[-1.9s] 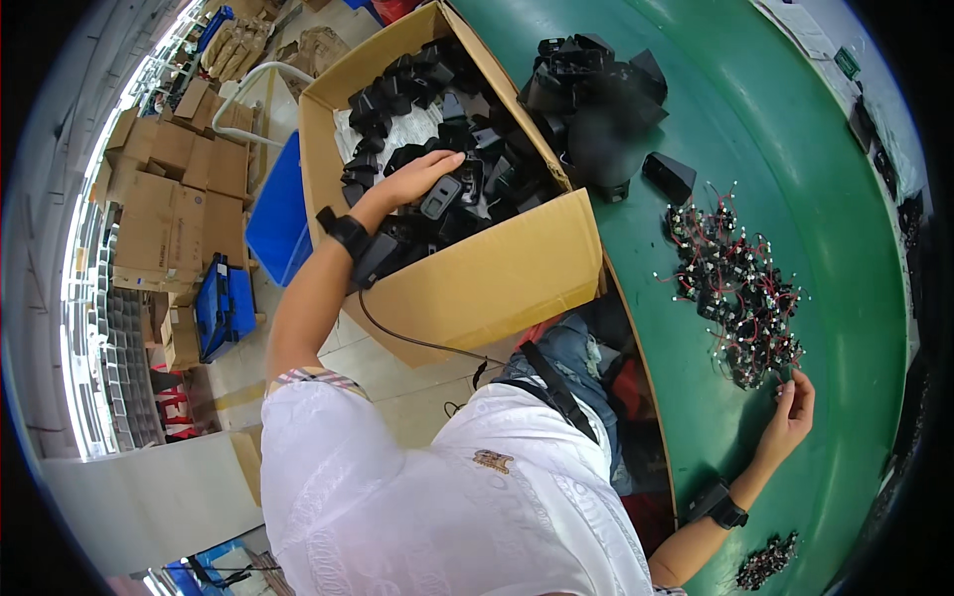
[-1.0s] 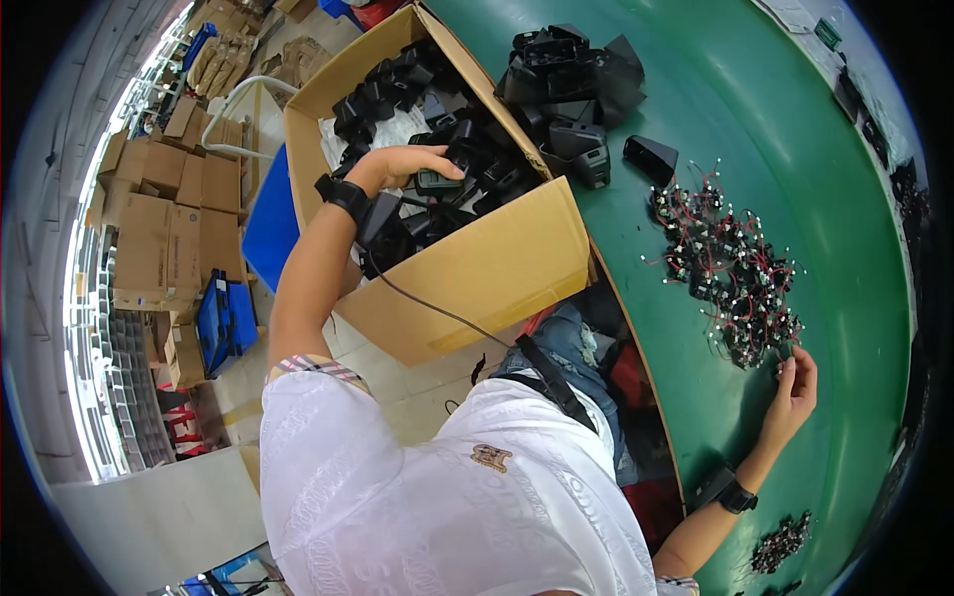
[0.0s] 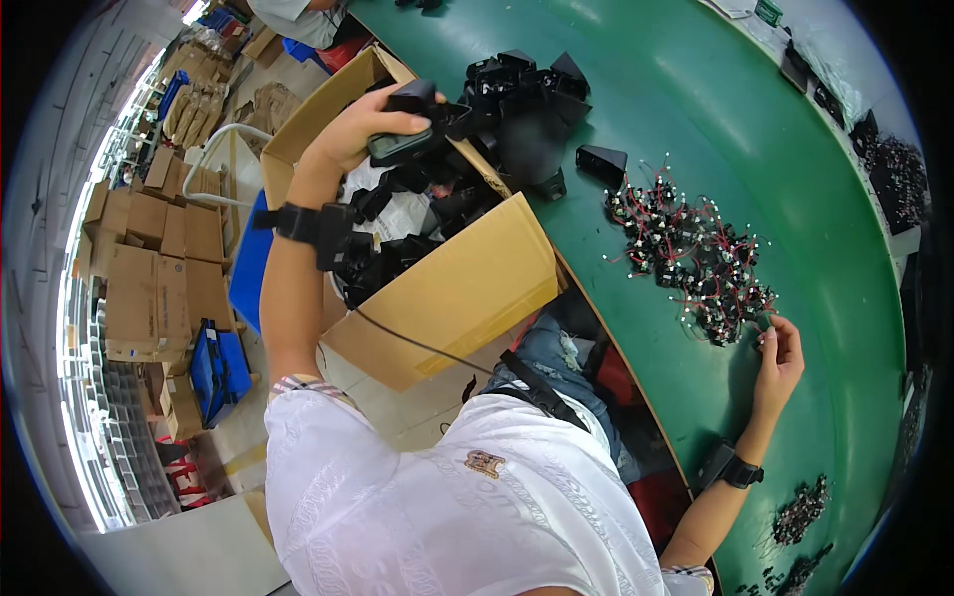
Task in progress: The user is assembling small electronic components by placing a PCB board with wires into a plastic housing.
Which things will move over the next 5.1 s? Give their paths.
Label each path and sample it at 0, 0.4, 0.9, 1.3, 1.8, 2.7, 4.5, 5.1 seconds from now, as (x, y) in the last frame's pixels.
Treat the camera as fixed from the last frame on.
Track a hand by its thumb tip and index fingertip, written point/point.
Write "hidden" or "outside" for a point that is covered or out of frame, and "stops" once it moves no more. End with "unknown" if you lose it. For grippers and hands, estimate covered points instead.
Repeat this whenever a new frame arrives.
bunch of black plastic housings: (414, 127) (508, 96) (492, 91) stops
bunch of black plastic housings: hidden hidden hidden (464, 198) (470, 201) (472, 206) (446, 213) (447, 210)
left hand: (423, 124)/(440, 100) (520, 121)/(514, 81) (429, 172)/(417, 150) (474, 216)/(471, 177) (476, 225)/(470, 187) (466, 239)/(487, 185) (438, 213)/(458, 213) (448, 206)/(456, 203)

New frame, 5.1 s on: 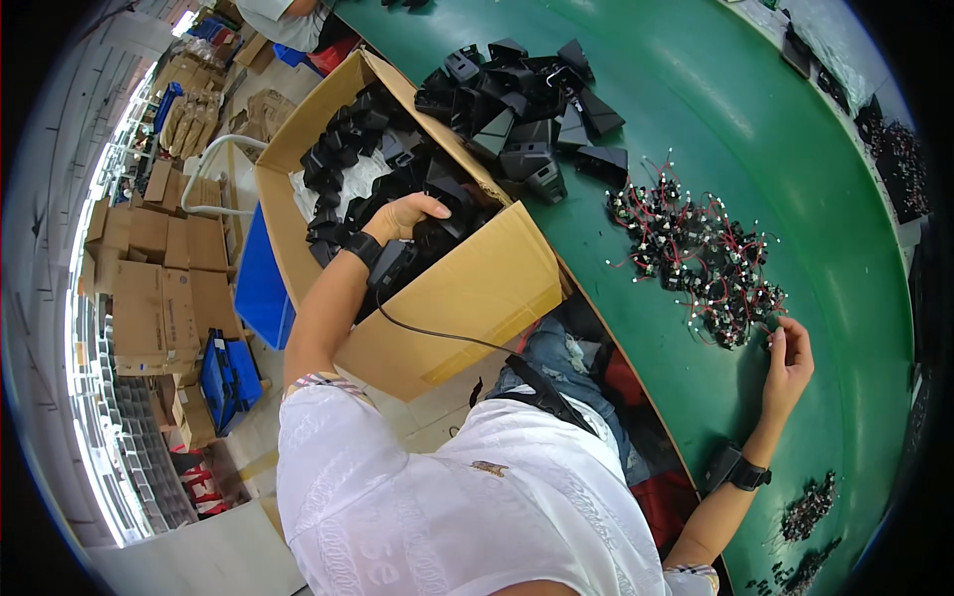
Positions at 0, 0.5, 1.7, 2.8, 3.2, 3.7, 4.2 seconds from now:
bunch of black plastic housings: (444, 213) (437, 203) (507, 107) (531, 99) stops
small circuit board with red wires: hidden hidden hidden hidden (730, 337) (766, 330) (772, 300)
left hand: (445, 210)/(453, 206) (437, 203)/(465, 193) (510, 129)/(521, 93) (687, 315)/(698, 289) (682, 306)/(704, 279) (683, 310)/(704, 286) (676, 312)/(699, 289)
right hand: (780, 330)/(780, 320) (782, 331)/(781, 321) (780, 334)/(783, 321) (718, 435)/(726, 427) (734, 353)/(742, 333) (760, 345)/(777, 329) (773, 310)/(776, 293)

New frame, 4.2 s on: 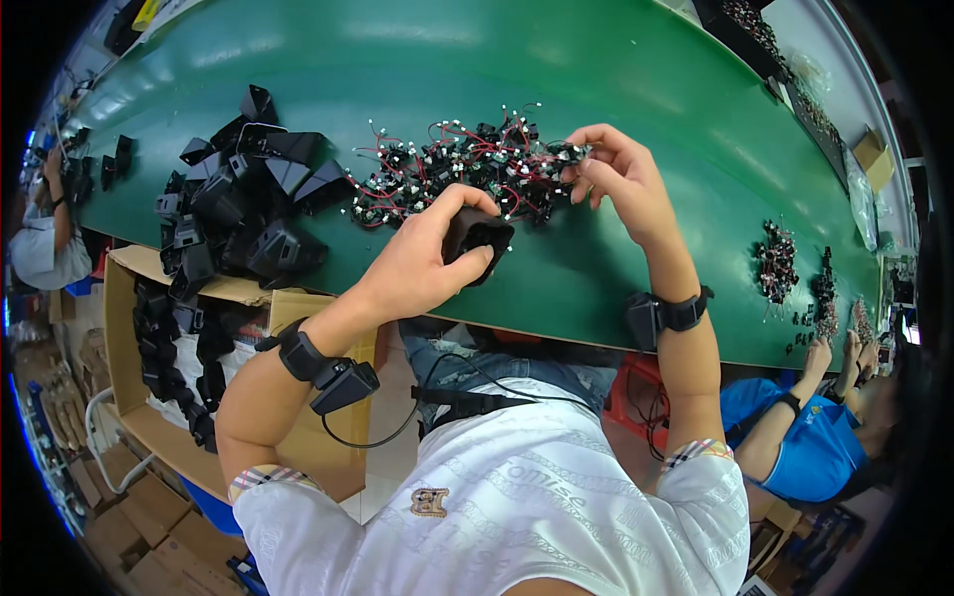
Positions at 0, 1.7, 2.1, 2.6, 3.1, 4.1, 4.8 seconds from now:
black plastic housing: (479, 244) (504, 243) (504, 253) (498, 258) (503, 251) (541, 227) (616, 71)
small circuit board with red wires: (572, 158) (539, 220) (517, 265) (508, 272) (506, 276) hidden hidden
left hand: (485, 254)/(489, 215) (489, 219)/(511, 211) (499, 222)/(503, 240) (505, 241)/(500, 241) (499, 234)/(500, 228) (478, 223)/(464, 235) (296, 309)/(288, 247)
right hand: (580, 165)/(572, 148) (548, 234)/(551, 219) (539, 269)/(538, 260) (530, 280)/(527, 270) (518, 300)/(526, 253) (599, 234)/(525, 218) (617, 95)/(622, 76)

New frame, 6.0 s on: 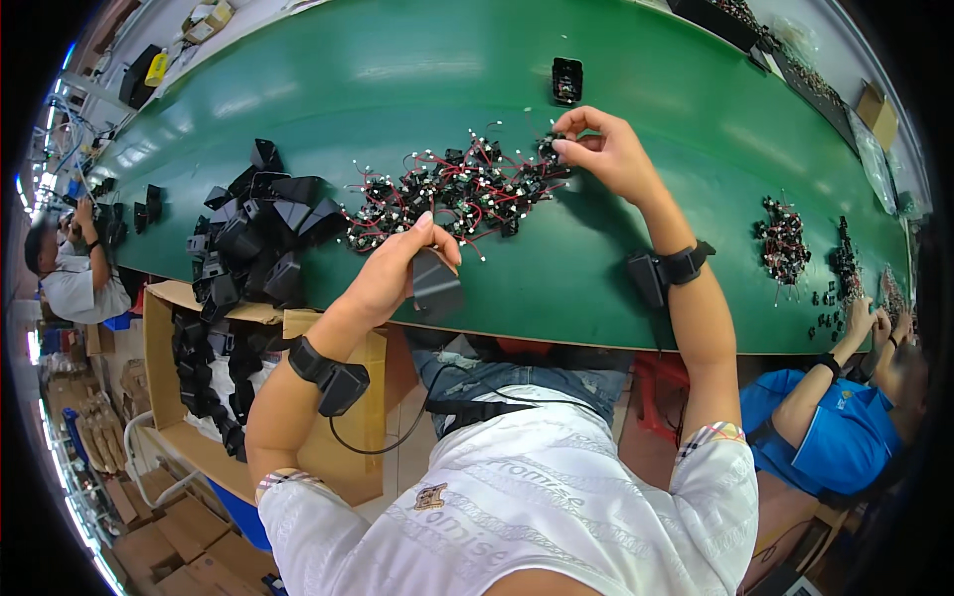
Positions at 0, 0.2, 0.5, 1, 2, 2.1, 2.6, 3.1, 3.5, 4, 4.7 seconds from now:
black plastic housing: (435, 285) (448, 287) (446, 259) (441, 254) (433, 246) (431, 247) (425, 264) (411, 254) (397, 272) (403, 277) (570, 77)
small circuit board with red wires: (553, 145) (562, 158) (545, 189) (528, 213) (463, 274) (462, 275) hidden hidden hidden hidden hidden
left hand: (428, 216)/(456, 260) (419, 223)/(455, 261) (412, 216)/(462, 228) (422, 232)/(457, 223) (427, 234)/(456, 212) (428, 235)/(456, 215) (439, 255)/(460, 230) (432, 238)/(439, 241) (464, 290)/(456, 233) (470, 303)/(455, 246) (340, 227)/(332, 202)
right hand: (560, 150)/(565, 139) (565, 163)/(560, 153) (545, 189)/(534, 178) (535, 228)/(528, 191) (475, 280)/(477, 264) (475, 278)/(479, 264) (464, 287)/(466, 271) (497, 286)/(477, 238) (531, 259)/(472, 243) (535, 253)/(475, 246) (597, 97)/(608, 79)

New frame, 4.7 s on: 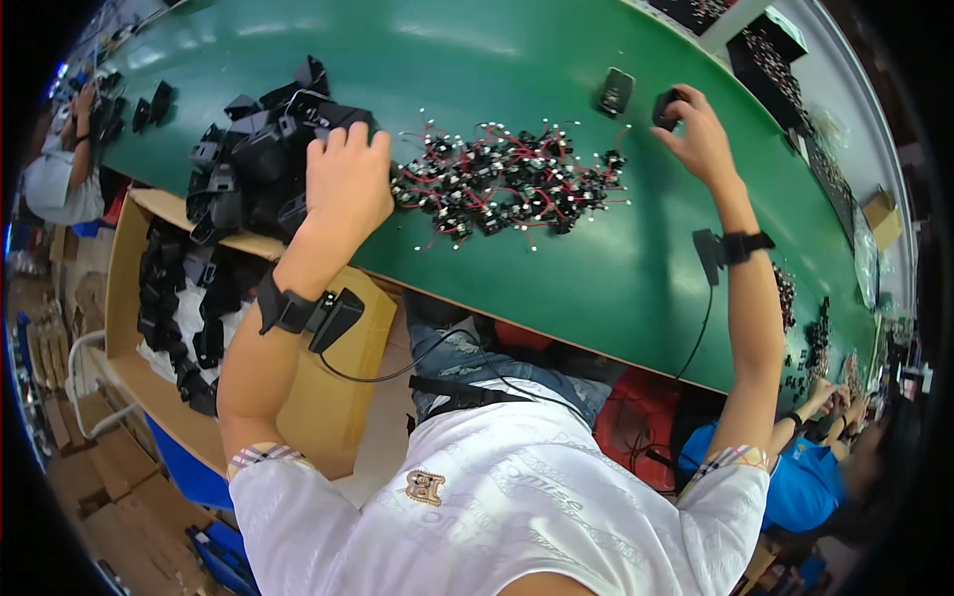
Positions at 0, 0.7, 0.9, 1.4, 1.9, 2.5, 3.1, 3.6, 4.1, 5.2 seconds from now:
black plastic housing: (669, 110) (624, 95) stops
black plastic housing: (367, 158) (447, 172) (468, 202) (479, 211) (498, 209) (517, 217) (517, 225) (526, 234) (534, 258) (538, 260)
small circuit board with red wires: hidden (613, 159) (615, 162) (610, 169) (619, 171) (550, 206) (545, 227) (522, 262) hidden hidden
left hand: (377, 174)/(378, 145) (447, 178)/(450, 146) (470, 213)/(475, 184) (481, 219)/(483, 186) (498, 238)/(509, 182) (508, 271)/(530, 178) (511, 279)/(530, 184) (521, 299)/(542, 189) (545, 327)/(556, 206) (531, 314)/(527, 224)
right hand: (660, 129)/(674, 117) (623, 150)/(635, 138) (610, 162)/(619, 150) (615, 171)/(615, 154) (621, 186)/(624, 161) (557, 229)/(558, 208) (556, 236)/(561, 226) (531, 268)/(539, 255) (527, 292)/(527, 271) (568, 291)/(517, 259)

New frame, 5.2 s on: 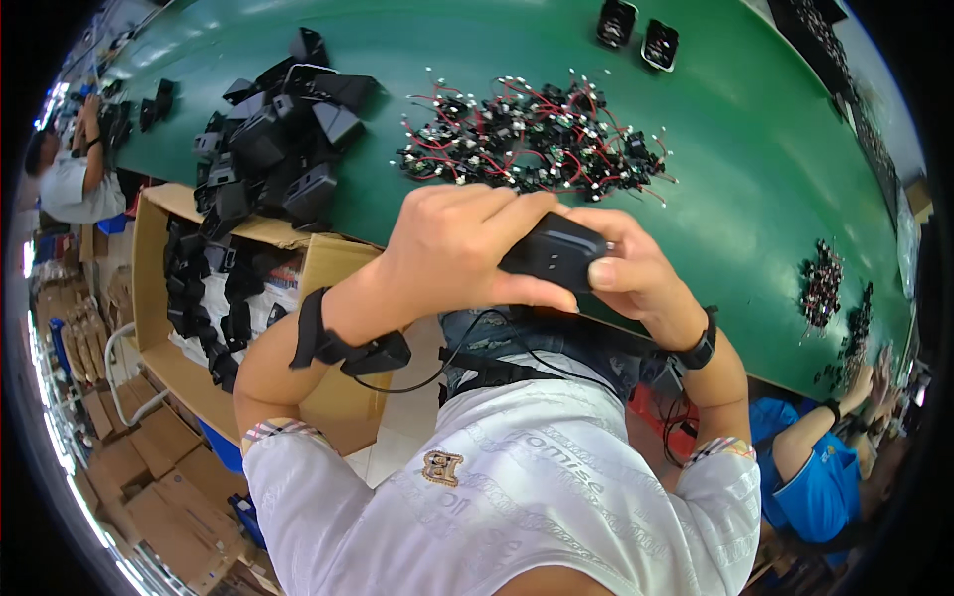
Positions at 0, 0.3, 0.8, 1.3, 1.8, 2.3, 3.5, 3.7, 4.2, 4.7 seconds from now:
black plastic housing: (556, 253) (699, 123) (715, 75) stops
black plastic housing: (346, 89) (353, 93) (363, 99) (440, 79) (477, 164) (528, 196) (506, 192) (511, 206) (514, 231) (518, 223)
small circuit board with red wires: hidden hidden hidden (639, 140) (666, 110) (571, 162) (540, 208) (535, 221) (522, 257) (517, 250)
left hand: (559, 297)/(554, 195) (381, 103)/(387, 62) (366, 115)/(366, 81) (447, 110)/(432, 83) (498, 181)/(512, 134) (522, 216)/(552, 162) (499, 200)/(537, 139) (514, 230)/(544, 141) (502, 249)/(556, 135) (508, 241)/(551, 130)
right hand: (600, 277)/(543, 236) (699, 168)/(709, 137) (695, 93)/(707, 79) (645, 143)/(656, 124) (666, 127)/(674, 103) (585, 176)/(577, 153) (566, 218)/(568, 201) (557, 235)/(555, 219) (546, 272)/(546, 246) (539, 252)/(542, 240)

